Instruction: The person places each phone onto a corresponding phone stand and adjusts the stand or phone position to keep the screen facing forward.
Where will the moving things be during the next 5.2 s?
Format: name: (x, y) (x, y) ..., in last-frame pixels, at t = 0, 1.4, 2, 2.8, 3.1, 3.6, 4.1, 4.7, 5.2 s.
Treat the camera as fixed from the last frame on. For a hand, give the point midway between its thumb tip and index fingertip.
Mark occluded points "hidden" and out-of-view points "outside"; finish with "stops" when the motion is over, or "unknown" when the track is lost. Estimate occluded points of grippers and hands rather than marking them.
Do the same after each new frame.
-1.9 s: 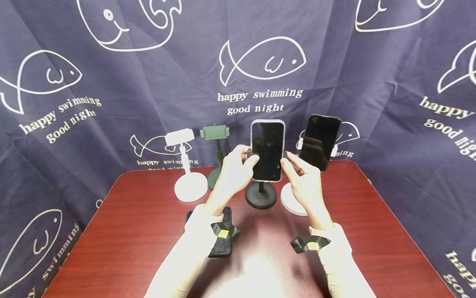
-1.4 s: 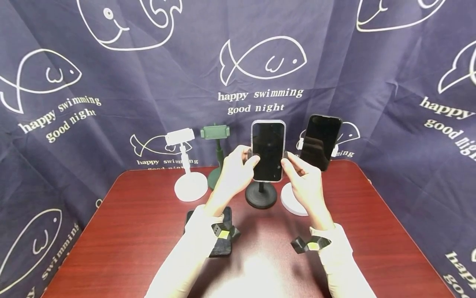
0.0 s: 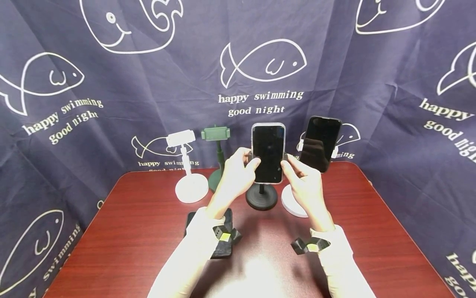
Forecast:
left hand: (261, 158) (263, 156) (265, 156) (259, 180) (252, 184) (231, 171) (214, 158) (208, 144) (208, 138)
right hand: (289, 160) (287, 161) (288, 161) (275, 184) (274, 188) (254, 201) (237, 204) (231, 201) (229, 196)

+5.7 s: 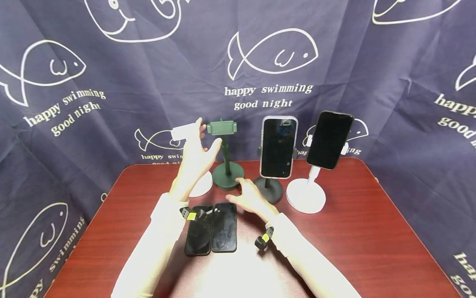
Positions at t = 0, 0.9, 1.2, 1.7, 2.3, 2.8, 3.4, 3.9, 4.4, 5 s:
green phone stand: (225, 152) (225, 152) (225, 152) (226, 154) (227, 156) (227, 159) (225, 164) (225, 166) (224, 168) (222, 169)
left hand: (214, 129) (219, 127) (219, 127) (216, 127) (216, 129) (216, 134) (217, 139) (216, 143) (214, 145) (213, 146)
right hand: (236, 189) (236, 191) (239, 191) (240, 191) (240, 192) (241, 195) (242, 200) (242, 203) stops

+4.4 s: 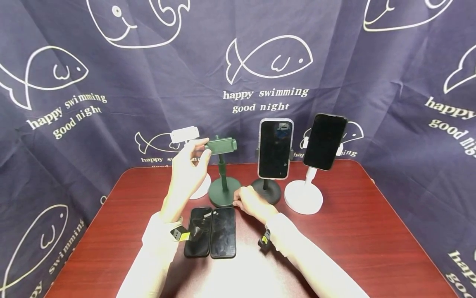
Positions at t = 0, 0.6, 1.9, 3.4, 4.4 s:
left hand: (213, 146) (212, 147) (209, 149) (210, 161) (225, 243)
right hand: (239, 205) (238, 207) (237, 209) (237, 208) (237, 217)

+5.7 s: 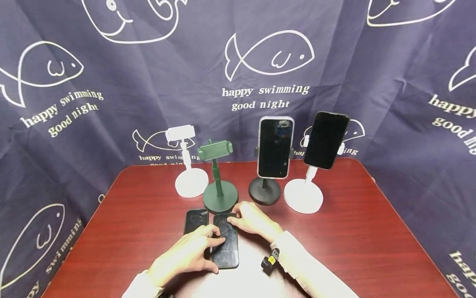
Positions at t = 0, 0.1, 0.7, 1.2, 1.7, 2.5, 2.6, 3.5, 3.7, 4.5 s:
large black phone: (225, 240) (226, 240) (228, 237) (231, 234) (227, 225) (223, 220) (223, 218) (207, 202) (207, 202) (211, 190)
left hand: (226, 258) (227, 259) (231, 252) (232, 231) (224, 196) (224, 204) (222, 202) (202, 186) (203, 184) (212, 192)
right hand: (235, 220) (235, 219) (235, 214) (236, 210) (235, 202) (235, 199) (234, 201) (231, 222) (233, 222) (236, 213)

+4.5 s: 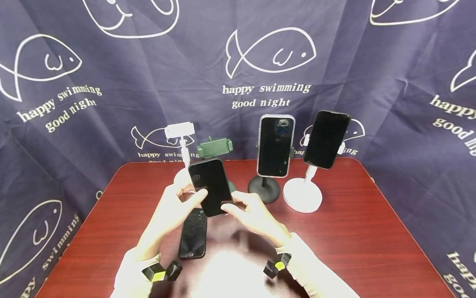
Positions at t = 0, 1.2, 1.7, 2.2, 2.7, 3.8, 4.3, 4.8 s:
large black phone: (210, 188) (224, 180) (228, 171) (227, 159) (224, 152) (220, 145) (217, 144) (214, 144)
left hand: (211, 191) (211, 193) (198, 183) (196, 165) (202, 152) (209, 149) stops
right hand: (235, 211) (237, 197) (242, 191) (237, 177) (237, 173) (232, 166) (230, 166) (225, 155)

